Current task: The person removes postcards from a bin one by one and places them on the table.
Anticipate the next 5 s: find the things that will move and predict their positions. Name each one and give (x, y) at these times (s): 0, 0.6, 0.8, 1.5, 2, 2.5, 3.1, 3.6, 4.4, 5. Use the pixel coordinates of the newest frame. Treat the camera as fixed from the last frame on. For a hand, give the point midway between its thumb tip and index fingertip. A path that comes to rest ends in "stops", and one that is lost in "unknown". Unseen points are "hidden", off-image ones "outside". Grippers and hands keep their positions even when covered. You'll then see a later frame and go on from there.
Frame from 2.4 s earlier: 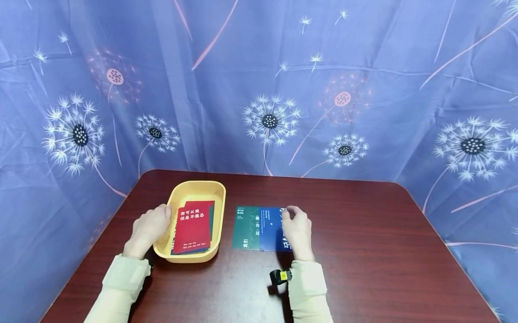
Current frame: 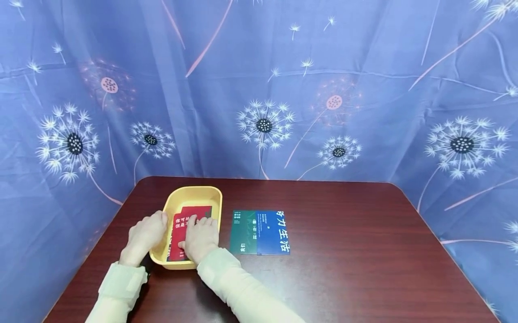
red postcard reading 你可以哭但是不能怂: (180, 235) (181, 235) (181, 235) (181, 231) (191, 220) (234, 209) (279, 218) (281, 226) (278, 230) (275, 234)
right hand: (189, 230) (195, 223) (197, 227) (194, 223) (206, 208) (250, 202) (294, 214) (295, 223) (298, 224) (298, 215)

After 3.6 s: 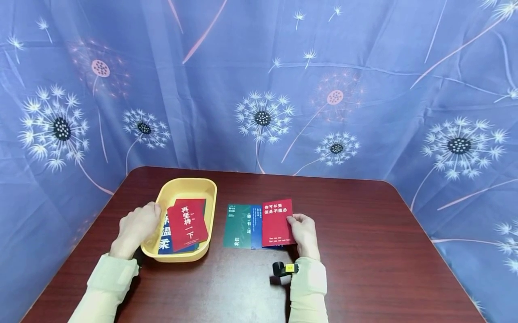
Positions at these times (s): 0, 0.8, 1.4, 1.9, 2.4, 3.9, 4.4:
red postcard reading 你可以哭但是不能怂: (278, 223) (275, 227) (268, 235) stops
right hand: (290, 218) (293, 220) (294, 211) (250, 191) (198, 193) (186, 211) (192, 204)

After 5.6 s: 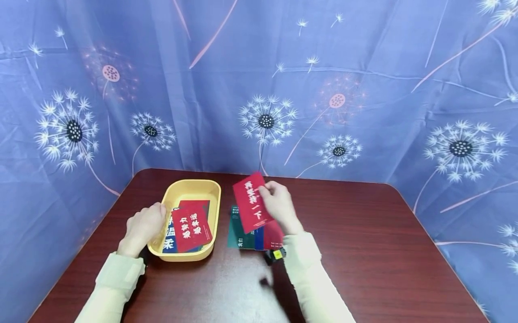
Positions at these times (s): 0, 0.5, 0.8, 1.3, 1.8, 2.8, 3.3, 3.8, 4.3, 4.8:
red postcard reading 再坚持一下: (253, 203) (288, 215) (290, 223) (289, 227) (289, 227) (295, 226) stops
right hand: (262, 190) (300, 210) (301, 219) (300, 223) (301, 222) (297, 208) (258, 205) (216, 202) (194, 214) (193, 217)

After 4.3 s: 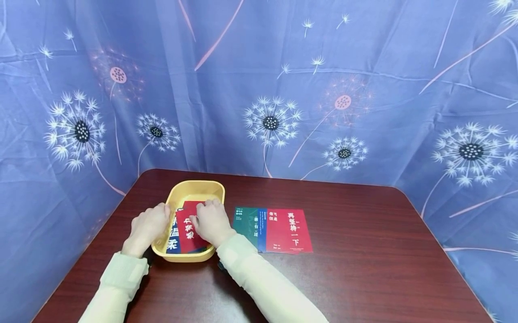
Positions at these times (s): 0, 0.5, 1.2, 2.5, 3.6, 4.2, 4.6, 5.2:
red postcard reading 越努力越幸运: (191, 228) (190, 227) (192, 227) (245, 196) (303, 226) (305, 230) stops
right hand: (198, 215) (197, 217) (197, 214) (257, 190) (315, 220) (316, 224) (319, 221) (315, 209)

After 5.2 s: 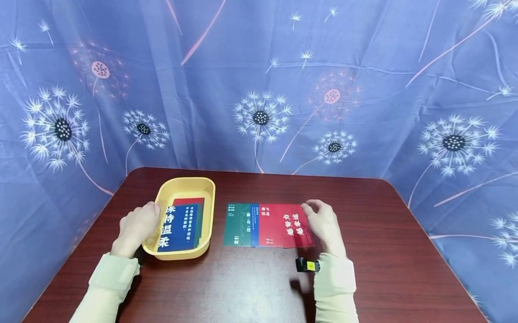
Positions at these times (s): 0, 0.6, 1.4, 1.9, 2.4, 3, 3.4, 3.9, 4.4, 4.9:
blue postcard reading 保持温柔: (178, 227) (178, 227) (177, 229) (177, 229) (177, 229) (179, 228) (178, 224) (180, 222) (186, 213) (237, 197)
right hand: (307, 204) (219, 199) (185, 215) (184, 212) (186, 211) (187, 215) (188, 211) (194, 209) (196, 202) (244, 186)

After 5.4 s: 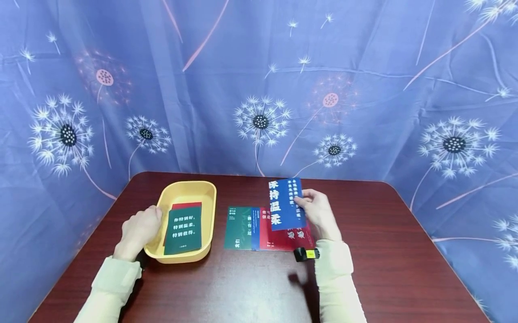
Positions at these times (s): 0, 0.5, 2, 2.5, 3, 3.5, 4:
blue postcard reading 保持温柔: (287, 204) (309, 217) (309, 228) stops
right hand: (298, 197) (322, 211) (327, 218) (328, 217) (304, 206) (242, 198) (191, 223)

